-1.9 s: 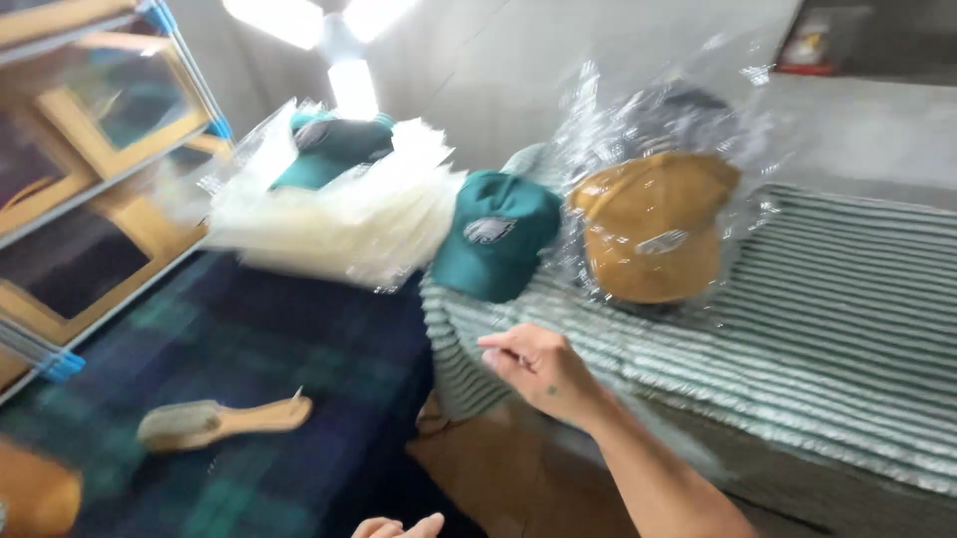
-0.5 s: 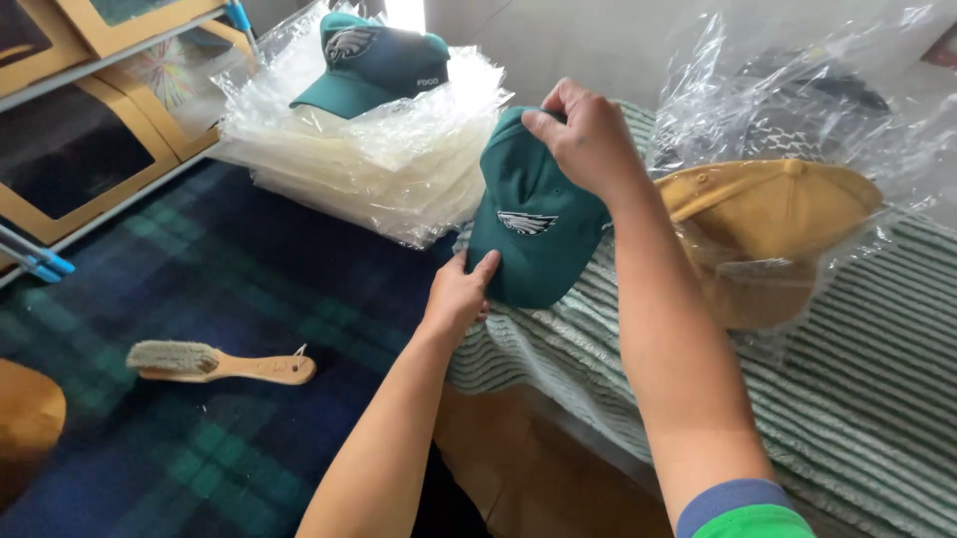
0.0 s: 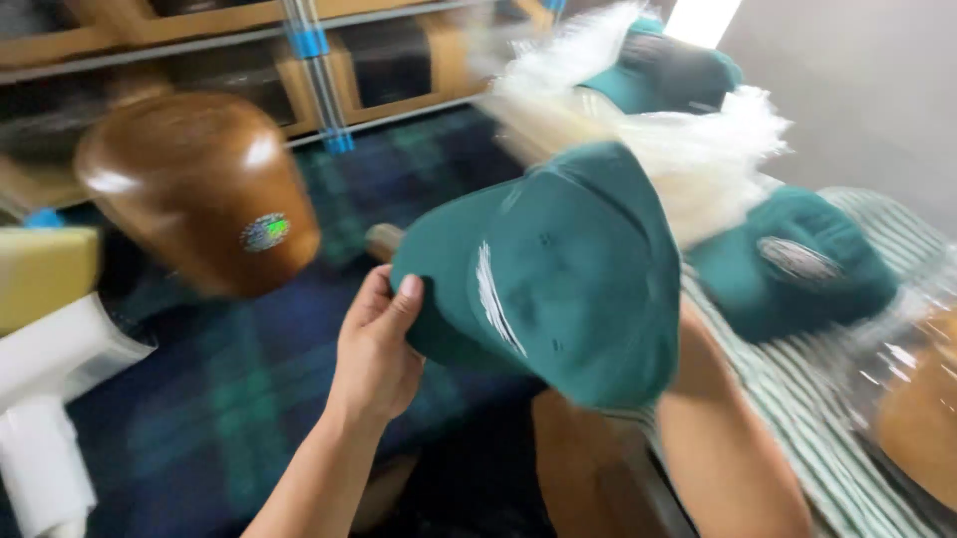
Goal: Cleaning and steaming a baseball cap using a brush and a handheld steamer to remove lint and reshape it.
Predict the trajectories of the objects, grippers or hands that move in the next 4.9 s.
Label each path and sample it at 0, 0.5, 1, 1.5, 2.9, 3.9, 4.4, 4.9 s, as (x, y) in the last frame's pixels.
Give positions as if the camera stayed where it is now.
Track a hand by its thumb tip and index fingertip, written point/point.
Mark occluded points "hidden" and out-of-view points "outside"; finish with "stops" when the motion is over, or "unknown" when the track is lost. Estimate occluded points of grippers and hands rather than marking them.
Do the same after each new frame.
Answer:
teal baseball cap with eagle logo: (541, 276) (211, 400) (155, 392) (57, 437) (118, 194) (104, 365) (144, 360) (122, 394)
left hand: (412, 272)/(418, 265) (183, 384)/(193, 375) (216, 516)/outside (70, 306)/(49, 264) outside/(37, 161) outside/(17, 236) outside/(53, 305) (121, 430)/(91, 399)
right hand: (581, 118)/(571, 129) (320, 229)/(322, 231) (210, 209)/(219, 222) (199, 248)/(148, 205) (214, 94)/(204, 118) (260, 185)/(255, 200) (285, 210)/(274, 212) (302, 339)/(303, 306)

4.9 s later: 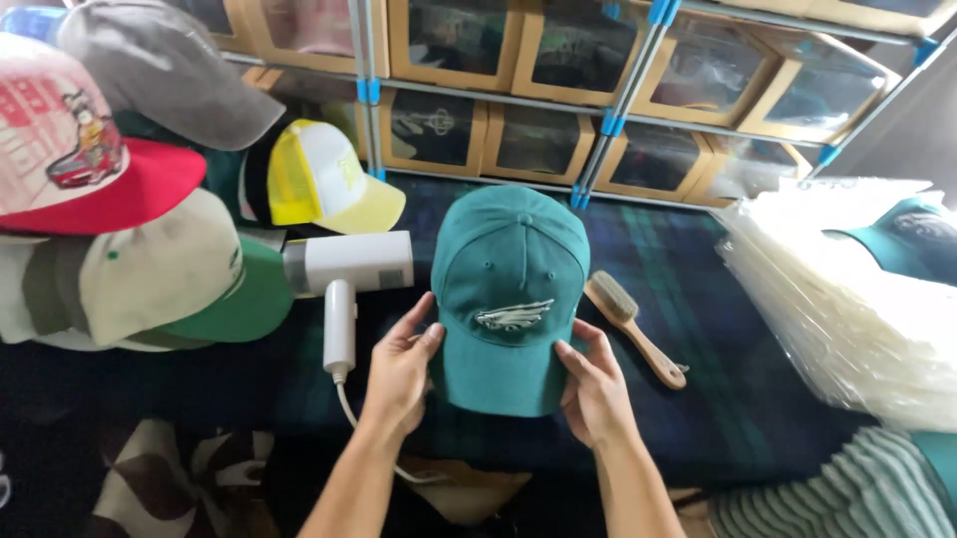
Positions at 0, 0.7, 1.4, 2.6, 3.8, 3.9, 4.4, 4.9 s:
teal baseball cap with eagle logo: (508, 299) (523, 281) (523, 295) stops
wooden bristle brush: (634, 329) (633, 322) (633, 319) (604, 220) (607, 271) (610, 266) (584, 252) (583, 198)
left hand: (432, 320)/(422, 290) (478, 176)/(484, 183) (451, 328)/(429, 294) (487, 218)/(486, 199) (491, 236)/(482, 211) (491, 235)/(482, 210) (489, 243)/(478, 212) (506, 276)/(472, 219)
right hand: (562, 337)/(569, 315) (570, 184)/(559, 211) (625, 340)/(634, 317) (615, 250)/(607, 236) (608, 267)/(594, 251) (615, 284)/(602, 265) (602, 291)/(599, 256) (600, 215)/(586, 196)

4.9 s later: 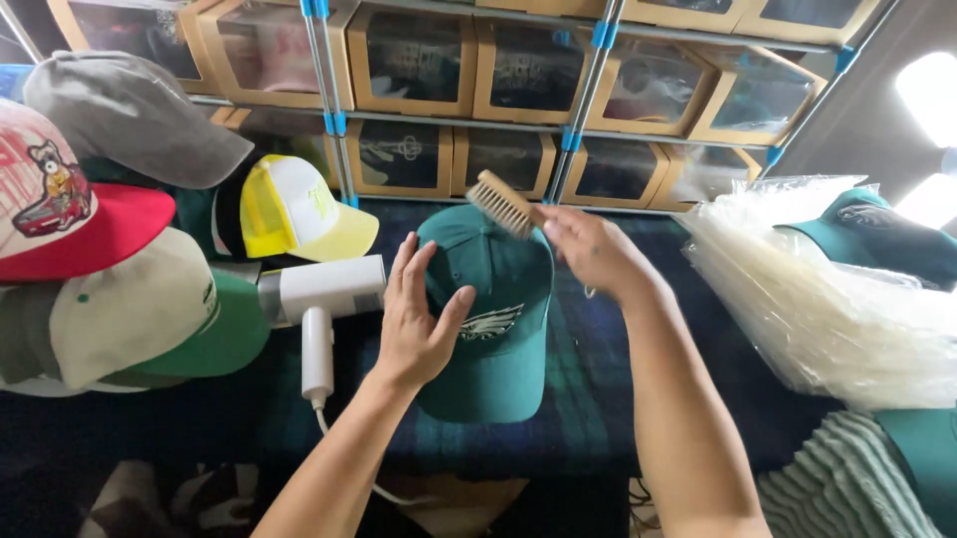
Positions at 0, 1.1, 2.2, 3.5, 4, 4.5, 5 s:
wooden bristle brush: (523, 215) (568, 341) (559, 280) (528, 356) (602, 364) (533, 418) (558, 364)
left hand: (470, 294)/(433, 243) (454, 256)/(440, 228) (456, 259)/(442, 230) (454, 236)/(457, 219) stops
right hand: (554, 229)/(540, 213) (579, 354)/(573, 327) (568, 281)/(560, 270) (566, 369)/(568, 341) (601, 401)/(600, 383) (578, 428)/(573, 401) (572, 386)/(571, 367)

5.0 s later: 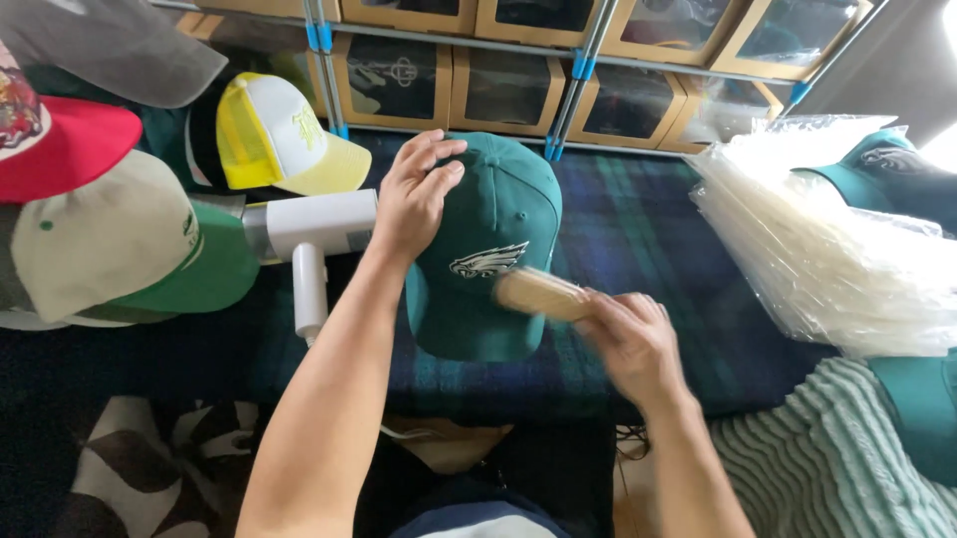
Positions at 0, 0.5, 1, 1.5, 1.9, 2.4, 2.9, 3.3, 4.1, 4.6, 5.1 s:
wooden bristle brush: (565, 302) (628, 253) (593, 224) (546, 130) (534, 109) (550, 116) (574, 158) (594, 194) (550, 212) (560, 139) hidden
left hand: (459, 163)/(464, 143) (457, 160)/(465, 141) (448, 160)/(460, 140) (443, 164)/(437, 137) (440, 166)/(435, 139) (443, 169)/(438, 143) (440, 166)/(437, 141) (440, 167)/(435, 141) (465, 148)/(467, 136) (463, 142)/(474, 140) (451, 146)/(466, 145)
right hand: (578, 325)/(579, 305) (612, 284)/(618, 270) (600, 236)/(592, 229) (562, 144)/(559, 140) (557, 130)/(552, 124) (564, 146)/(559, 160) (564, 177)/(569, 199) (604, 190)/(593, 188) (586, 246)/(582, 214) (577, 151)/(572, 137) (555, 163)/(554, 178)

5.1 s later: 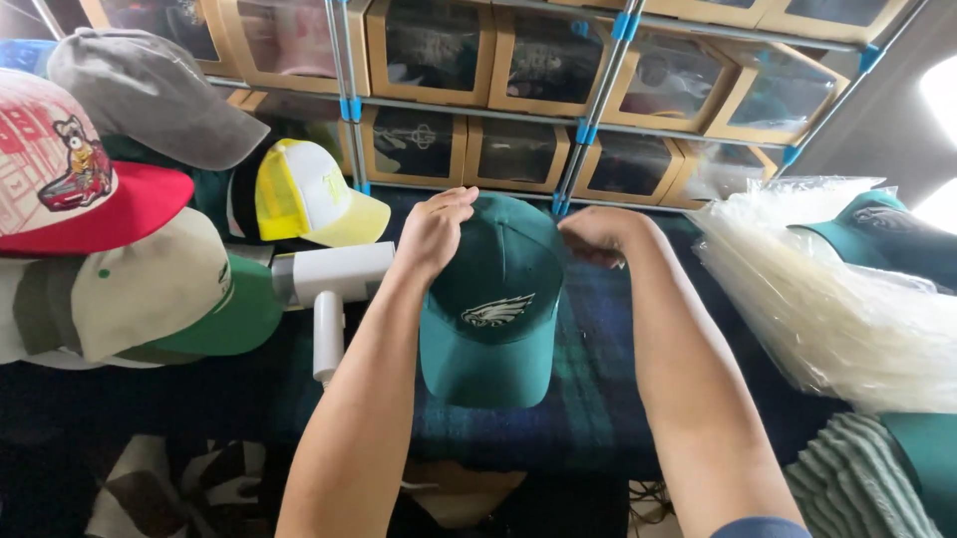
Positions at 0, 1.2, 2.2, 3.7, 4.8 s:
wooden bristle brush: hidden (590, 307) (582, 339) (610, 326) (583, 300)
right hand: (559, 230)/(559, 244) (598, 326)/(588, 308) (597, 371)/(600, 350) (614, 354)/(611, 327) (591, 317)/(576, 322)

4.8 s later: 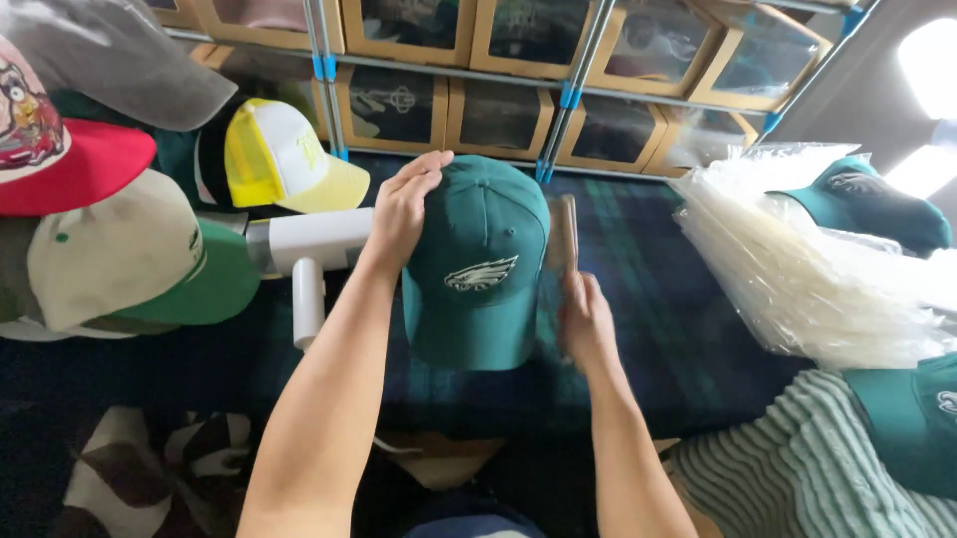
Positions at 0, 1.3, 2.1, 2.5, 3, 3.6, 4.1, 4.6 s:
wooden bristle brush: (567, 260) (525, 211) (521, 231) (541, 221) (563, 210) (476, 131) (433, 142) hidden
left hand: (439, 176)/(454, 164) (432, 176)/(450, 162) (429, 177)/(449, 163) (429, 170)/(448, 158) (430, 174)/(448, 162) (498, 151)/(479, 133) (439, 139)/(428, 155) (429, 172)/(409, 184)
right hand: (574, 276)/(560, 282) (560, 243)/(555, 217) (557, 261)/(552, 237) (551, 221)/(544, 226) (580, 237)/(568, 233) (499, 210)/(505, 190) (517, 224)/(519, 201) (518, 210)/(517, 199)

